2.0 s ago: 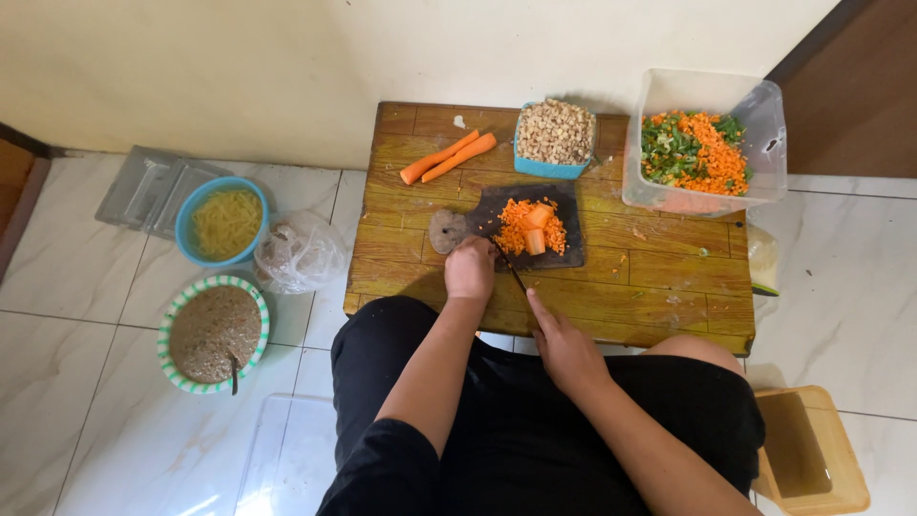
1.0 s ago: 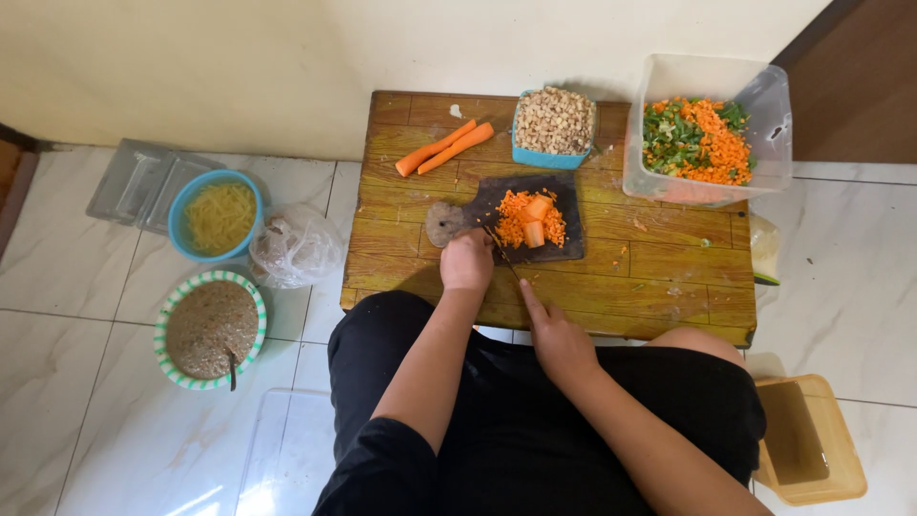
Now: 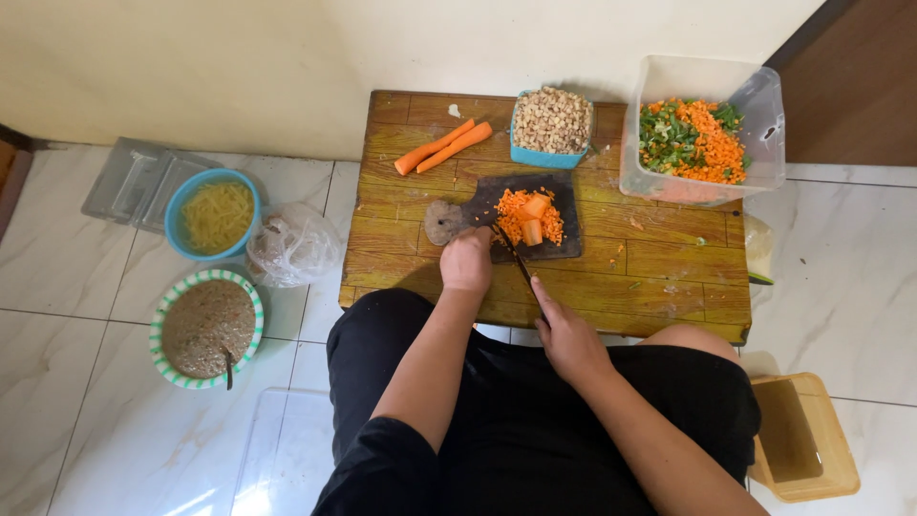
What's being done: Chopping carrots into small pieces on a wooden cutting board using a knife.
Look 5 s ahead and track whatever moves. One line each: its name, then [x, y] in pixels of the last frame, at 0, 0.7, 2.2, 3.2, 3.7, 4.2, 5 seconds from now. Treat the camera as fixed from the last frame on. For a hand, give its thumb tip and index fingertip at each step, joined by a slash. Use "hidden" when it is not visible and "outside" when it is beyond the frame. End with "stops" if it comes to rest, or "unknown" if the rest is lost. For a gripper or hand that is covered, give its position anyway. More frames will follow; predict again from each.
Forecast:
black-handled kitchen knife: [521, 267] [511, 265] [508, 273] [508, 272] [508, 272] [551, 253] [570, 251]
left hand: [487, 248]/[488, 245] [488, 250]/[487, 244] [481, 248]/[482, 246] [482, 248]/[481, 246] [488, 247]/[486, 247] [493, 238]/[495, 216] [516, 238]/[520, 233]
right hand: [540, 321]/[534, 276] [534, 320]/[524, 277] [533, 330]/[523, 288] [529, 330]/[522, 287] [532, 328]/[523, 286] [557, 301]/[560, 255] [574, 296]/[580, 259]

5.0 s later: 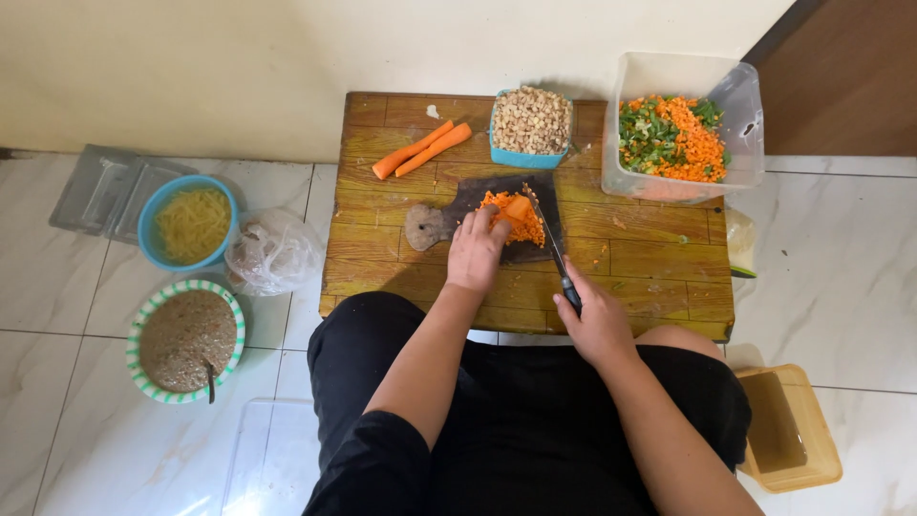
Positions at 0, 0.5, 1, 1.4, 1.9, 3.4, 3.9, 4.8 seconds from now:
black-handled kitchen knife: [555, 251] [499, 277] [528, 254] [512, 268] [496, 266] stops
sliced carrot chunk: [504, 226] [456, 218] [484, 236] [480, 237] stops
left hand: [501, 239]/[505, 233] [453, 222]/[455, 216] [476, 243]/[482, 233] [473, 240]/[469, 233] [473, 243]/[473, 236] [477, 247]/[475, 241] stops
right hand: [560, 296]/[565, 259] [526, 317]/[527, 293] [542, 293]/[549, 275] [532, 313]/[532, 287] [520, 327]/[509, 282] stops

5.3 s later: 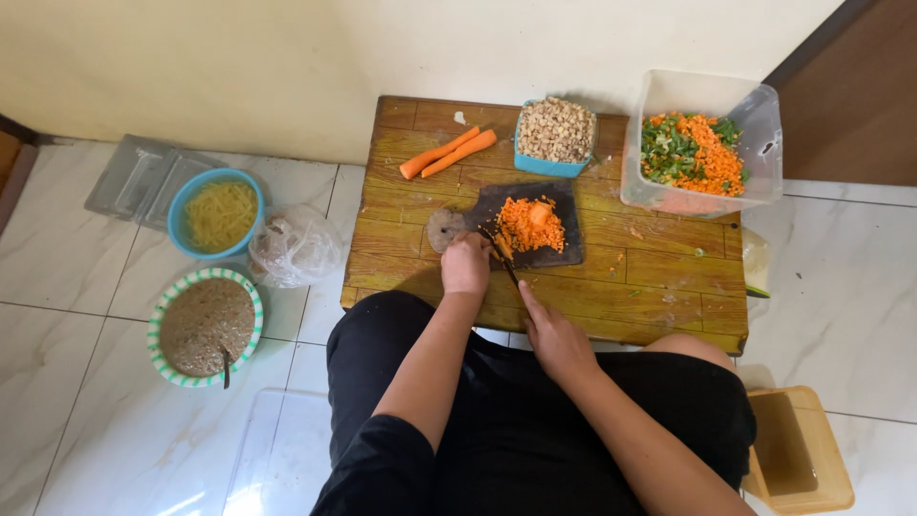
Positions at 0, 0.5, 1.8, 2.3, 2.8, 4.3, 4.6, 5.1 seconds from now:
black-handled kitchen knife: [509, 267] [509, 266] [527, 253] [522, 260] [519, 260] [514, 264] stops
right hand: [528, 320]/[521, 280] [527, 316]/[519, 275] [538, 301]/[536, 257] [535, 308]/[527, 264] [536, 311]/[527, 268] [531, 324]/[527, 280] stops

